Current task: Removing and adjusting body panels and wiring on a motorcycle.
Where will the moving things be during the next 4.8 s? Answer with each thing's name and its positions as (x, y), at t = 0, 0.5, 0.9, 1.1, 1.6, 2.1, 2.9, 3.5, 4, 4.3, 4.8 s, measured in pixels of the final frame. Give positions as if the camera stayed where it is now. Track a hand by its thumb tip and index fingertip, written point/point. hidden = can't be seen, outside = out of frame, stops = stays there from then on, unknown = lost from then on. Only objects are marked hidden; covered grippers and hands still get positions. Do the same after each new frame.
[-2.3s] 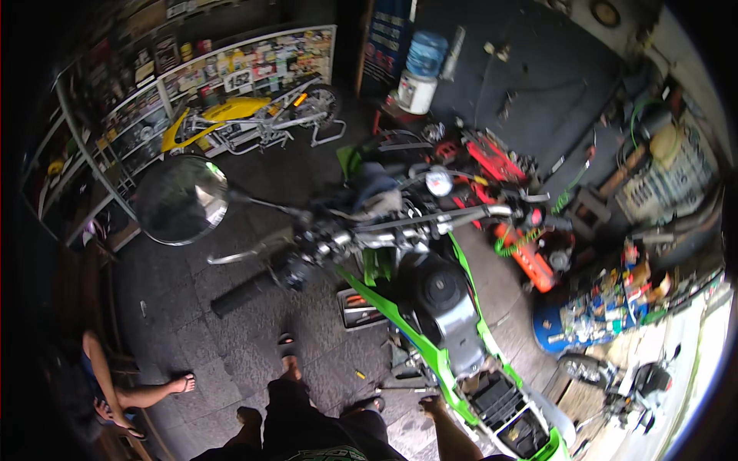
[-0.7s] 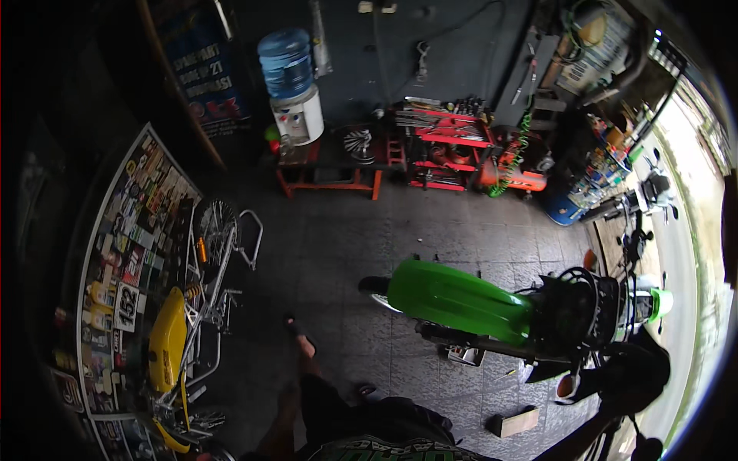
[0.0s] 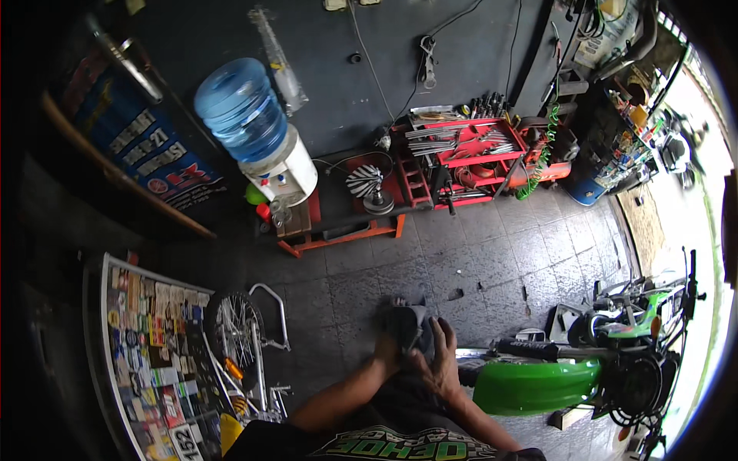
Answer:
grey-blue rag: (409, 326) (413, 190) (412, 193) (420, 179) stops
black-handled scissors: (428, 60) (428, 60) (428, 60) (428, 60) (428, 61) (430, 70) (372, 174) (353, 228) stops
left hand: (422, 343)/(411, 313) (381, 250)/(381, 257) (361, 257)/(362, 266) (373, 234)/(371, 244) (371, 220)/(372, 229) (367, 217)/(367, 224) (367, 180)/(374, 187) (346, 229)/(355, 236) (347, 235)/(359, 245) (348, 231)/(360, 241) (347, 227)/(358, 238)
right hand: (409, 355)/(432, 322) (410, 206)/(421, 199) (410, 207)/(416, 199) (421, 196)/(424, 199) (429, 80)/(440, 71) (423, 85)/(428, 82) (440, 145)/(440, 144) (449, 130)/(446, 128) stops

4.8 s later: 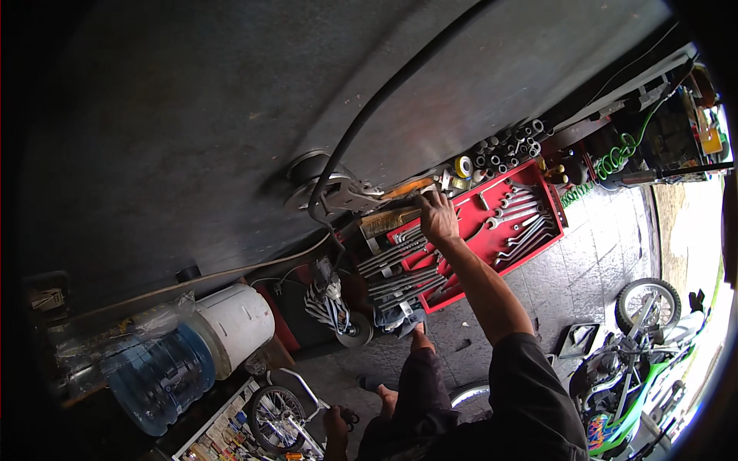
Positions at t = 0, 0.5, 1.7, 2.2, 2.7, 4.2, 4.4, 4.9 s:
black-handled scissors: (344, 415) (344, 415) (343, 413) (347, 415) (371, 401) (343, 386) (334, 388) (355, 424)
small sandpaper piece: hidden hidden (454, 192) hidden hidden (267, 409) (287, 422) outside
left hand: (332, 406)/(347, 410) (332, 406)/(346, 410) (332, 404)/(345, 406) (342, 406)/(354, 415) (379, 402)/(384, 401) (265, 410)/(267, 403) (298, 429)/(296, 424) outside
right hand: (425, 210)/(418, 195) (438, 208)/(451, 187) (449, 196)/(455, 195) (463, 199)/(464, 201) (391, 398)/(385, 389) (363, 421)/(360, 398) (354, 420)/(348, 396) (371, 458)/(372, 434)

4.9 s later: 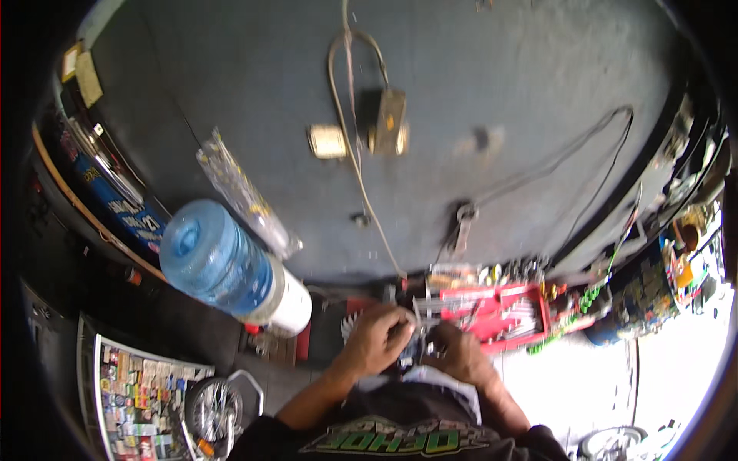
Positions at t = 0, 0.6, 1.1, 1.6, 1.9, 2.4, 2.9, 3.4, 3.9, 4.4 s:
black-handled scissors: (420, 334) (463, 371) (473, 430) (443, 446) (422, 458) outside outside outside outside outside
small sandpaper piece: (409, 322) (463, 361) (490, 422) (459, 440) (432, 452) outside outside outside stops
left hand: (410, 328)/(408, 326) (464, 368)/(463, 365) (488, 424)/(488, 421) (456, 441)/(457, 439) (426, 454)/(430, 453) outside outside (502, 445)/(506, 450) outside/(523, 454) outside
right hand: (421, 361)/(430, 341) (455, 396)/(468, 387) (458, 438)/(467, 439) (421, 452)/(432, 459) outside outside outside outside outside outside

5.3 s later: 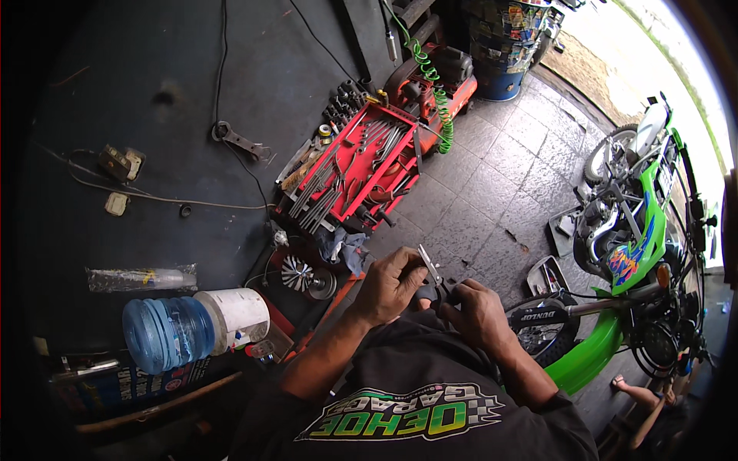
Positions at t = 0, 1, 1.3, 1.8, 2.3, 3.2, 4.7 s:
black-handled scissors: (437, 280) (447, 286) (421, 279) (363, 283) (316, 231) (240, 141) (240, 141)
small sandpaper piece: (431, 266) (422, 278) hidden hidden hidden hidden hidden
left hand: (426, 269)/(423, 270) (432, 283)/(409, 292) (433, 284)/(417, 281) (368, 277)/(363, 281) (320, 258)/(327, 263) (335, 297)/(345, 298) (304, 317)/(308, 308)
right hand: (443, 310)/(452, 303) (431, 309)/(444, 314) (413, 315)/(419, 302) (368, 302)/(378, 285) (320, 233)/(326, 234) (285, 124)/(289, 127) (330, 206)/(332, 209)

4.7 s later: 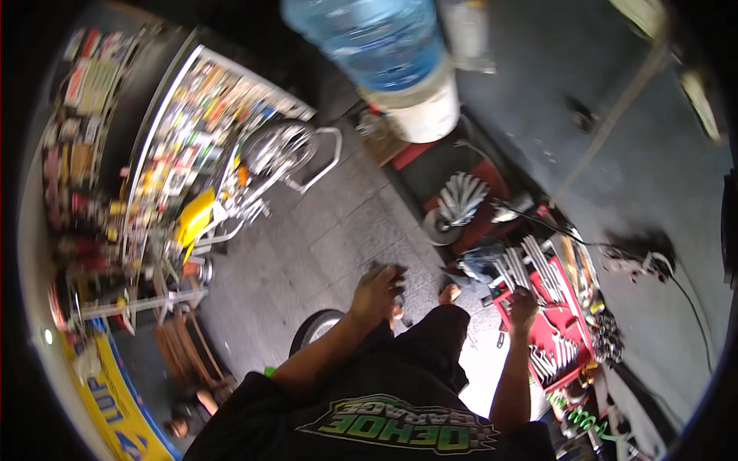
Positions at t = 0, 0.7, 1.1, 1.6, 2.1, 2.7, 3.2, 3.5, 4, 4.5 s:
left hand: (387, 269)/(398, 270) (227, 266)/(235, 262) (207, 312)/(212, 308) (198, 352)/(200, 348) (208, 396)/(211, 391) (243, 444)/(246, 443) outside/(271, 459) outside/(280, 460) outside outside
right hand: (516, 293)/(513, 292) (240, 273)/(245, 271) (218, 303)/(223, 304) (205, 343)/(204, 339) (209, 396)/(209, 393) (243, 449)/(247, 451) (267, 460)/outside outside outside outside

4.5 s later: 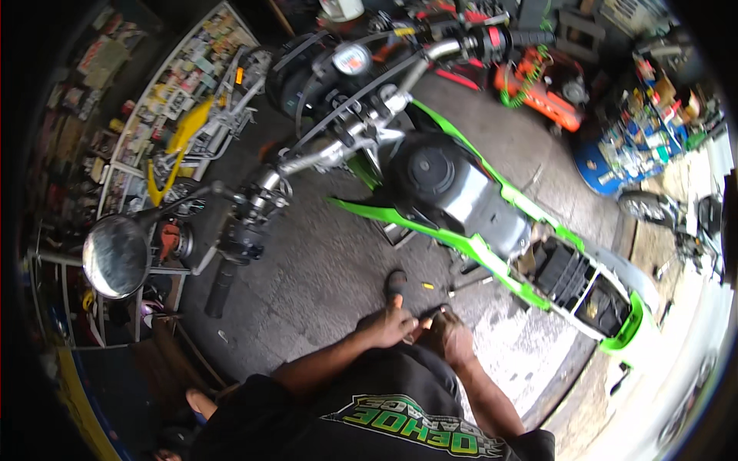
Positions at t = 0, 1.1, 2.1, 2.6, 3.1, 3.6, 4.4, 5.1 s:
left hand: (416, 321)/(407, 323) (445, 267)/(443, 275) (442, 266)/(440, 271) stops
right hand: (436, 332)/(439, 319) (440, 309)/(443, 310) (437, 288)/(433, 291) stops

